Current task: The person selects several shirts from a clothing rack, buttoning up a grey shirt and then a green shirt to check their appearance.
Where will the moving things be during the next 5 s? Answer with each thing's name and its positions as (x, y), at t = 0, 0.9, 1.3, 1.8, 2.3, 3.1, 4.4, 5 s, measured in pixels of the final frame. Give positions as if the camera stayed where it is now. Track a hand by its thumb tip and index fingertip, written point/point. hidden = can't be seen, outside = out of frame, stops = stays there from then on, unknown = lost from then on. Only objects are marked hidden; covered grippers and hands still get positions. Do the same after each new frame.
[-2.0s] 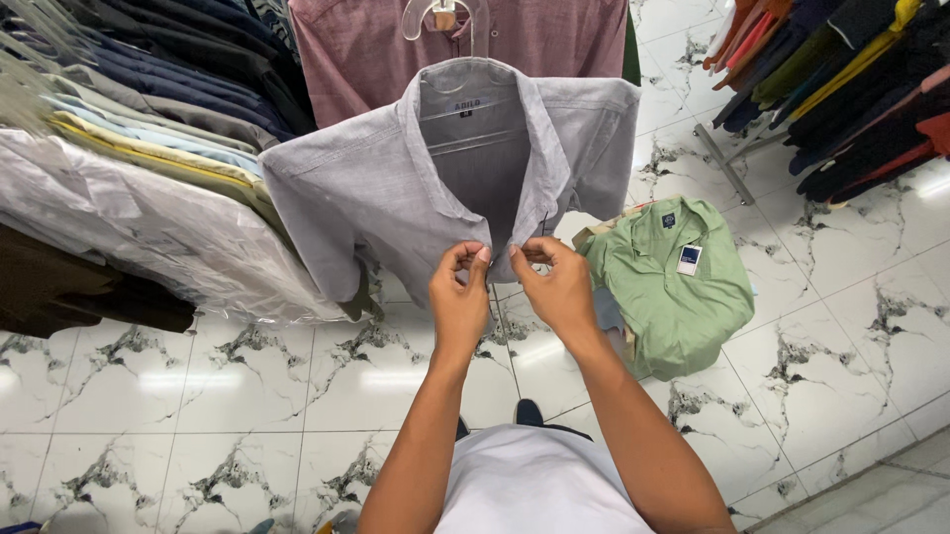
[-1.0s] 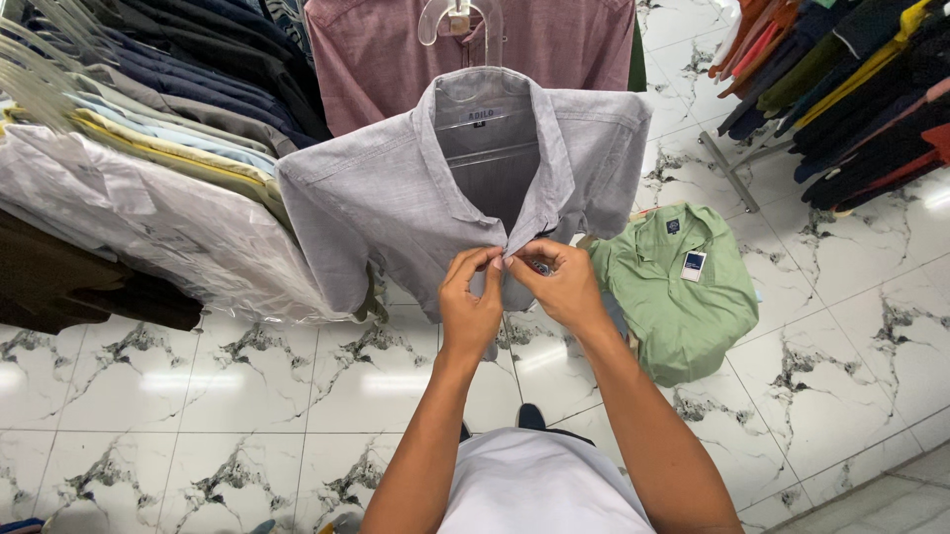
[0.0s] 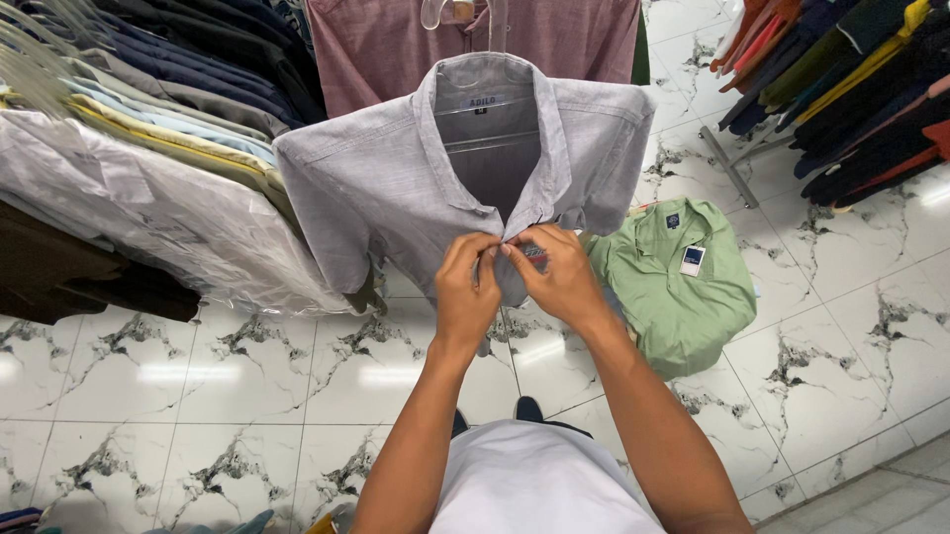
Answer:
grey button-up shirt on a clear hanger: (463, 197) (464, 195) (463, 192) (467, 193) (459, 183) (472, 195) (496, 186) (486, 185)
left hand: (488, 246)/(496, 238) (487, 240)/(495, 233) (488, 240)/(492, 231) (492, 239)/(497, 234) (494, 221)/(485, 213) (494, 201)/(485, 208) (518, 181)/(523, 191) (524, 186)/(528, 192)
right hand: (505, 248)/(507, 247) (503, 243)/(507, 242) (502, 243)/(507, 241) (514, 224)/(527, 226) (529, 205)/(532, 212) (504, 200)/(504, 205) (531, 190)/(556, 168) (538, 190)/(564, 175)

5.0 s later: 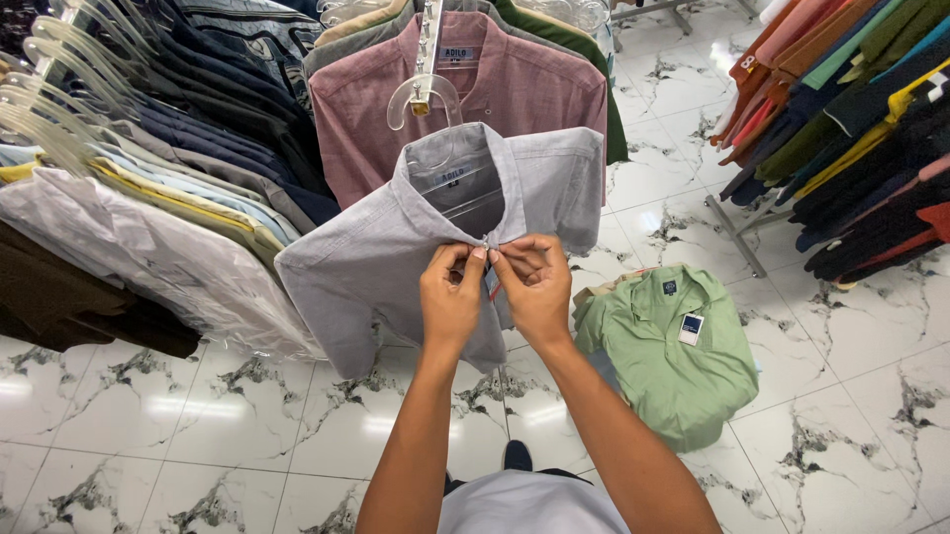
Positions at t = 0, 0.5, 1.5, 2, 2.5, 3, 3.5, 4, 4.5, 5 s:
left hand: (481, 252)/(484, 257) (479, 254)/(484, 256) (461, 248)/(469, 251) (467, 245)/(476, 246) (443, 250)/(427, 236) (429, 234)/(431, 228) (444, 236)/(440, 238) (467, 253)/(472, 250) (456, 239)/(458, 238) (469, 241)/(470, 236)
right hand: (493, 256)/(518, 243) (489, 249)/(529, 217) (478, 258)/(496, 234) (479, 250)/(488, 236) (479, 252)/(487, 244) (485, 252)/(473, 240) (467, 251)/(468, 238) (476, 258)/(480, 246) (477, 263)/(508, 243) (481, 244)/(519, 246)

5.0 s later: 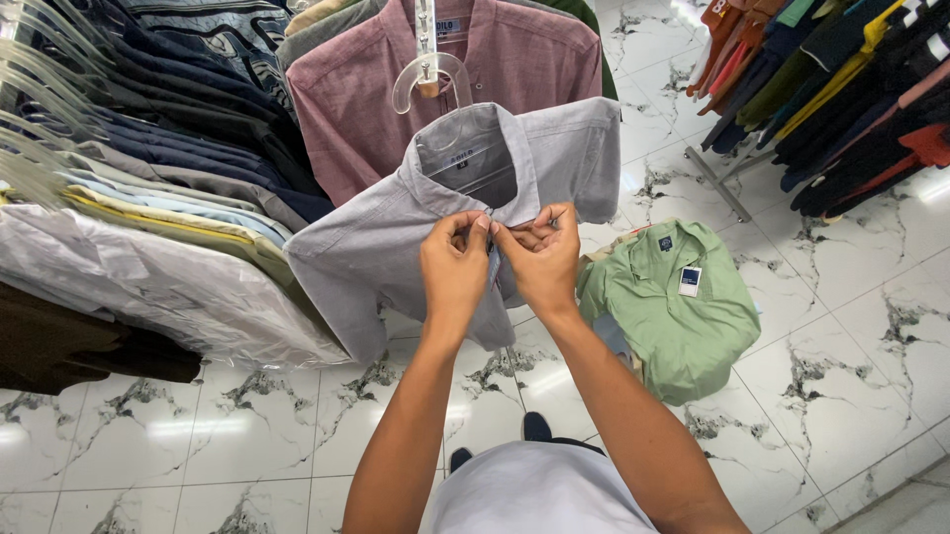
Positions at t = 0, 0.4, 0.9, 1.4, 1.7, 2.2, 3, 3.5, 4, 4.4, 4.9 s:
left hand: (483, 222)/(483, 217) (486, 223)/(488, 218) (486, 221)/(486, 218) (485, 220)/(487, 216) (484, 217)/(486, 212) (484, 216)/(483, 209) (484, 211)/(491, 206) (479, 215)/(489, 213) (472, 209)/(479, 205) (394, 193)/(391, 171) (332, 151)/(329, 150)
right hand: (497, 224)/(535, 221) (499, 222)/(541, 219) (494, 228)/(535, 219) (502, 224)/(542, 221) (498, 225)/(534, 197) (499, 228)/(521, 197) (491, 226)/(498, 216) (489, 220)/(494, 223) (494, 215)/(495, 220) (542, 157)/(539, 152) (501, 130)/(499, 126)

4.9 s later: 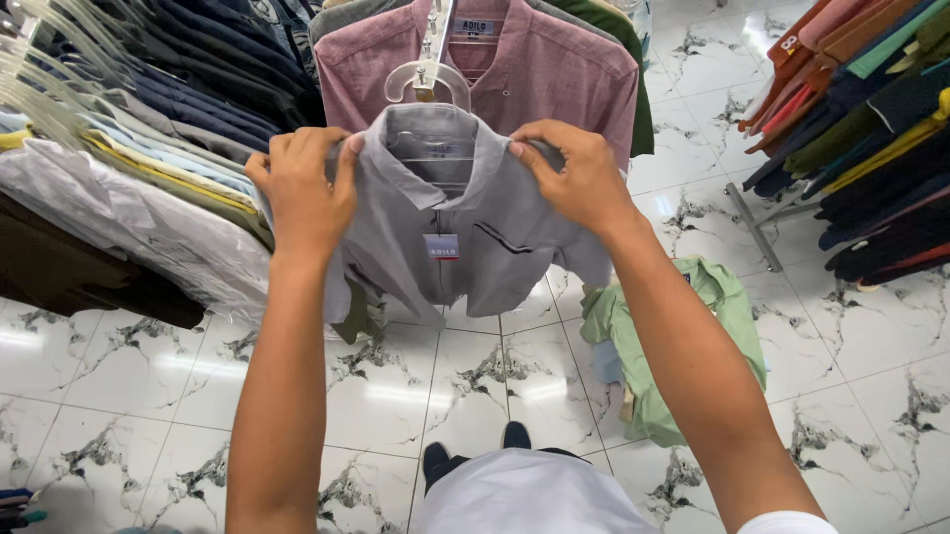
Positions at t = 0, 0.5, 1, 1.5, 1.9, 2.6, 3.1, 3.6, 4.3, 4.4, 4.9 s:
grey button-up shirt on a clear hanger: (448, 220) (431, 217) (453, 221) (465, 224) (464, 225) (465, 229) (477, 238) (473, 245) (488, 258) (488, 263) (465, 233)
left hand: (343, 138)/(340, 136) (298, 184)/(276, 168) (363, 228)/(349, 210) (377, 242)/(363, 225) (385, 264)/(371, 256) (388, 290)/(380, 291) (396, 304)/(390, 299) (386, 305)/(375, 305) (415, 329)/(406, 324) (399, 328)/(393, 329) (414, 374)/(401, 368)
right hand: (514, 144)/(512, 140) (576, 204)/(594, 183) (563, 246)/(591, 216) (588, 251)/(608, 230) (573, 269)/(597, 246) (565, 298)/(582, 283) (565, 307)/(571, 305) (575, 304)/(579, 304) (553, 326)/(561, 318) (568, 328)/(571, 326) (574, 340)/(606, 330)

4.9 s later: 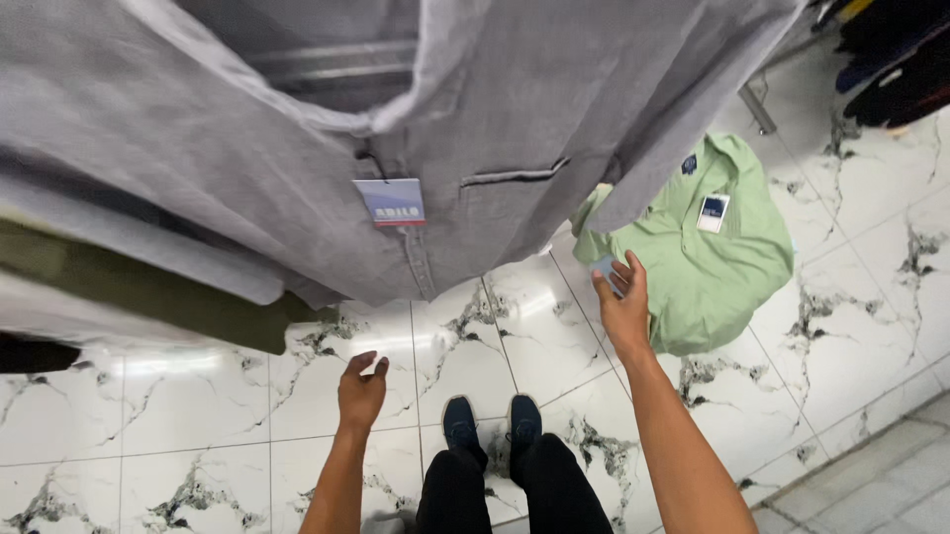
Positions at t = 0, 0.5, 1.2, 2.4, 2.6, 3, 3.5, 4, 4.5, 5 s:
grey button-up shirt on a clear hanger: (408, 163) (408, 163) (416, 164) (388, 31) (390, 32) (402, 45) (413, 201) stops
light green shirt: (698, 245) (698, 245) (698, 245) (698, 245) (698, 245) (698, 245) (698, 245) (698, 245) (698, 245) (703, 211)
left hand: (384, 361)/(365, 355) (103, 295)/(70, 275) outside outside outside outside (371, 262)/(356, 221) (414, 429)/(419, 424) (579, 288)/(578, 286) (660, 185)/(644, 170)
right hand: (587, 277)/(625, 253) (701, 131)/(758, 59) outside outside outside outside (627, 272)/(624, 268) outside (740, 370)/(729, 369) (744, 180)/(741, 171)

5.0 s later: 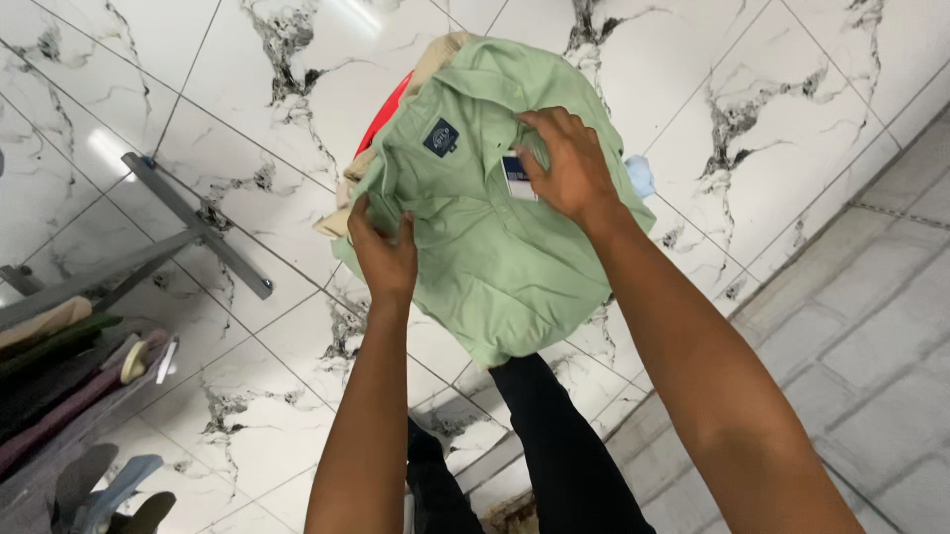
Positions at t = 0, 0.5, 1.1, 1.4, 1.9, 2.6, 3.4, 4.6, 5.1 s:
light green shirt: (493, 208) (488, 213) (503, 237) (519, 280) outside outside outside (154, 443) hidden
left hand: (403, 214)/(368, 195) (388, 198)/(384, 186) (384, 238)/(383, 224) (372, 343)/(363, 327) outside outside outside outside unknown
right hand: (526, 146)/(520, 123) (507, 117)/(511, 107) (548, 160)/(544, 131) (589, 310)/(610, 285) outside outside unknown

